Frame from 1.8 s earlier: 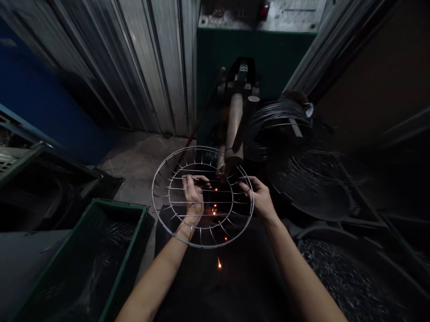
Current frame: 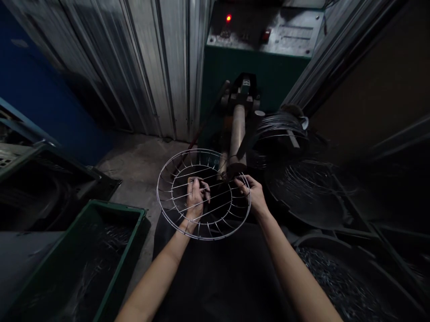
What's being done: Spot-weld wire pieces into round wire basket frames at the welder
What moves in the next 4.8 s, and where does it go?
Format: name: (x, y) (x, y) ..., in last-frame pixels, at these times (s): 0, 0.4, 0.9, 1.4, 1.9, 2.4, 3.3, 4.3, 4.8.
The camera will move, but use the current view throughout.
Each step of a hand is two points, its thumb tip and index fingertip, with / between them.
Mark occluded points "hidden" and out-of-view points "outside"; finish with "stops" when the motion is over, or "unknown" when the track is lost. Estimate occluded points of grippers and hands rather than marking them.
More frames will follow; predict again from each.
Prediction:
large round wire basket: (204, 194) (202, 194) (205, 194) (206, 197) (205, 203) (203, 197) (205, 197) (203, 200) (206, 202)
left hand: (197, 178)/(201, 182) (199, 179)/(200, 181) (197, 179)/(198, 182) (197, 186)/(199, 180) (201, 185)/(210, 178) (197, 183)/(204, 173) (197, 183)/(201, 174) (195, 184)/(198, 181) (197, 187)/(200, 185)
right hand: (236, 180)/(236, 181) (236, 180)/(236, 179) (238, 180)/(237, 179) (248, 191)/(247, 189) (243, 194)/(242, 192) (239, 183)/(239, 184) (238, 184)/(239, 183) (240, 188)/(241, 189) (244, 192)/(244, 192)

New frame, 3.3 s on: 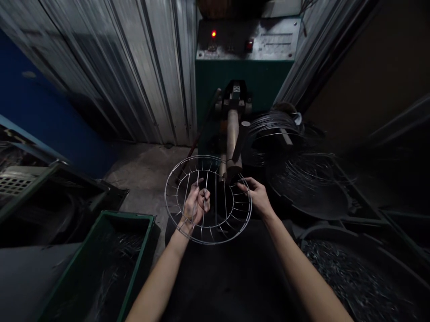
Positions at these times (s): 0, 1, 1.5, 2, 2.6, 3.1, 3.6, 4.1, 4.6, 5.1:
left hand: (200, 188)/(203, 179) (198, 189)/(200, 186) (201, 191)/(203, 189) (199, 189)/(210, 184) (195, 184)/(205, 179) (197, 181)/(206, 187) (197, 182)/(203, 187) (196, 184)/(201, 190) (199, 187)/(201, 193) (201, 190)/(201, 195)
right hand: (238, 185)/(239, 184) (240, 189)/(241, 189) (244, 192)/(244, 192) (242, 187)/(243, 187) (235, 179)/(235, 179) (240, 186)/(240, 184) (236, 179)/(236, 178) (236, 181)/(236, 180) (244, 189)/(244, 187) (241, 193)/(242, 191)

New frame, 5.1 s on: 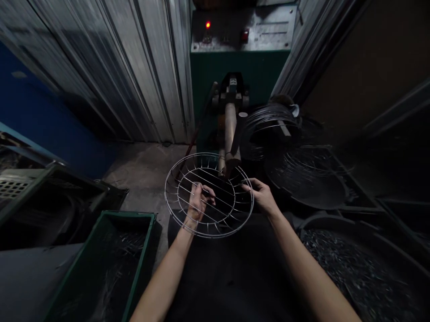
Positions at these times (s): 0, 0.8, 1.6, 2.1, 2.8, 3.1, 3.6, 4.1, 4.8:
large round wire basket: (210, 195) (206, 188) (207, 188) (206, 189) (206, 185) (205, 185) (204, 183) stops
left hand: (202, 184)/(202, 189) (200, 180)/(199, 183) (200, 179)/(202, 186) (202, 182)/(202, 187) (202, 180)/(200, 183) (200, 181)/(201, 183) (199, 179)/(199, 181) stops
right hand: (242, 185)/(242, 183) (239, 177)/(238, 175) (236, 176)/(238, 176) (239, 182)/(240, 178) (239, 177)/(240, 175) (239, 179)/(241, 179) (235, 173)/(236, 174) (236, 175)/(238, 175) (267, 218)/(267, 218)

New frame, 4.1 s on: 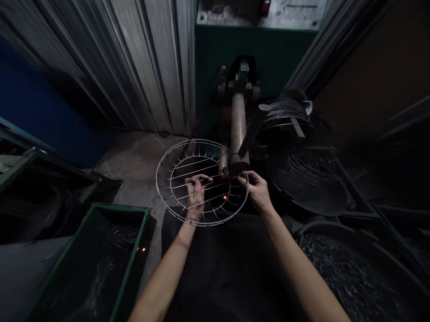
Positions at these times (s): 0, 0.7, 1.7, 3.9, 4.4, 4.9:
small round wire frame: hidden hidden hidden (92, 267) (112, 238) (215, 240)
right hand: (239, 178)/(240, 177) (267, 224)/(266, 223) (265, 229)/(263, 224) unknown

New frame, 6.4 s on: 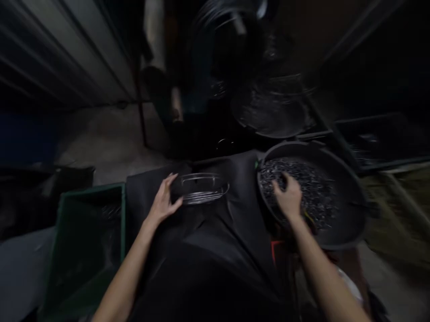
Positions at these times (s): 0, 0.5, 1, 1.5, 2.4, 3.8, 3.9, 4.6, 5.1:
small round wire frame: (203, 190) (197, 196) (194, 178) (190, 172) (179, 159) (179, 134) (176, 137) (185, 148) (183, 153)
short wire piece: hidden hidden hidden hidden (178, 145) (183, 121) (181, 122) (187, 135) (190, 141)
left hand: (181, 199)/(175, 178) (178, 198)/(179, 174) (171, 186)/(171, 171) unknown
right hand: (271, 183)/(279, 176) (272, 192)/(268, 192) (253, 178)/(247, 175) unknown

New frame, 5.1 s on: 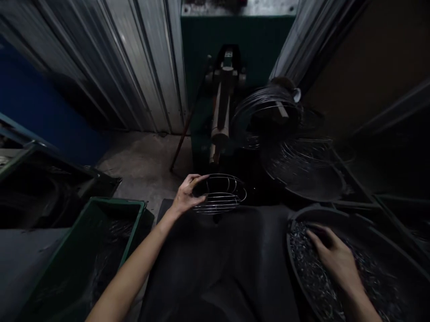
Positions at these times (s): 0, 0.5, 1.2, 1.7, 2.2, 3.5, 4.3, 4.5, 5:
small round wire frame: (220, 193) (218, 195) (217, 183) (217, 178) (216, 172) (219, 201) (217, 197) (217, 197) (220, 188)
short wire piece: (228, 184) (232, 184) (228, 172) (227, 168) (227, 166) (232, 192) (232, 188) hidden hidden
short wire piece: hidden (221, 183) (218, 171) (216, 167) (217, 165) (223, 190) hidden hidden hidden
short wire piece: hidden hidden hidden hidden hidden hidden hidden (220, 186) (217, 176)
left hand: (207, 193)/(209, 176) (206, 196)/(210, 177) (206, 186)/(207, 168) (205, 180)/(208, 164) (201, 179)/(203, 161) (205, 200)/(203, 185) (209, 198)/(214, 182) (207, 196)/(210, 180) (207, 190)/(207, 173)
right hand: (309, 230)/(305, 226) (226, 194)/(218, 186) (225, 183)/(213, 179) (222, 180)/(211, 174) (221, 177)/(210, 172) (328, 247)/(332, 249) (232, 203)/(227, 199) (223, 197)/(214, 190) (225, 188)/(214, 185)

